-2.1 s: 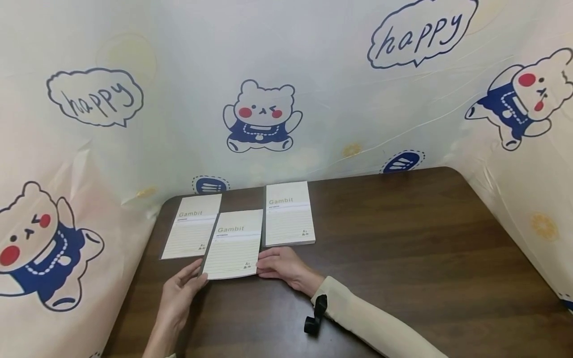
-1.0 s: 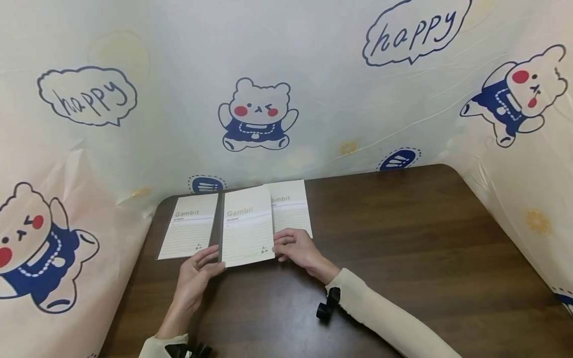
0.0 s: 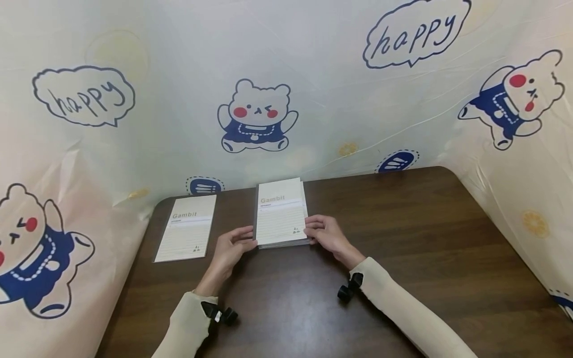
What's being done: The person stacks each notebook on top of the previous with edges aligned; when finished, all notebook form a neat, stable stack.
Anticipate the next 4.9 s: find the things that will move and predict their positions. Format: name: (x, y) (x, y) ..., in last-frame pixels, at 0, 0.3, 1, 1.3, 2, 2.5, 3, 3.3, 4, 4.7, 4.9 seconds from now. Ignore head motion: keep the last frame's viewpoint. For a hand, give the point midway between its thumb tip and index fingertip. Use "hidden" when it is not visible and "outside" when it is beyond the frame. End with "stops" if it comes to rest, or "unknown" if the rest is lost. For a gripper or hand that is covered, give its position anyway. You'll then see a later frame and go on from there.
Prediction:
left hand: (246, 234) (248, 234) (250, 235) (250, 236) (250, 238) (250, 238) (238, 237) (215, 239) (169, 257) (170, 254) (174, 256)
right hand: (296, 227) (298, 226) (300, 228) (301, 229) (301, 229) (300, 228) (293, 217) (268, 221) (207, 261) (196, 268) (200, 269)

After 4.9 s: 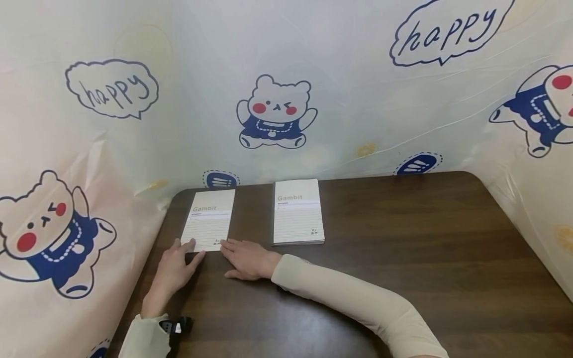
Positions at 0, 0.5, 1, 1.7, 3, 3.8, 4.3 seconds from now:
cream Gambit notebook: (207, 220) (220, 225) (224, 227) (226, 230) (236, 225) (276, 210) (291, 208)
left hand: (189, 248) (204, 255) (205, 252) (187, 250) (199, 249) (239, 230) (256, 226)
right hand: (214, 262) (230, 266) (232, 262) (243, 250) (252, 247) (291, 232) (307, 229)

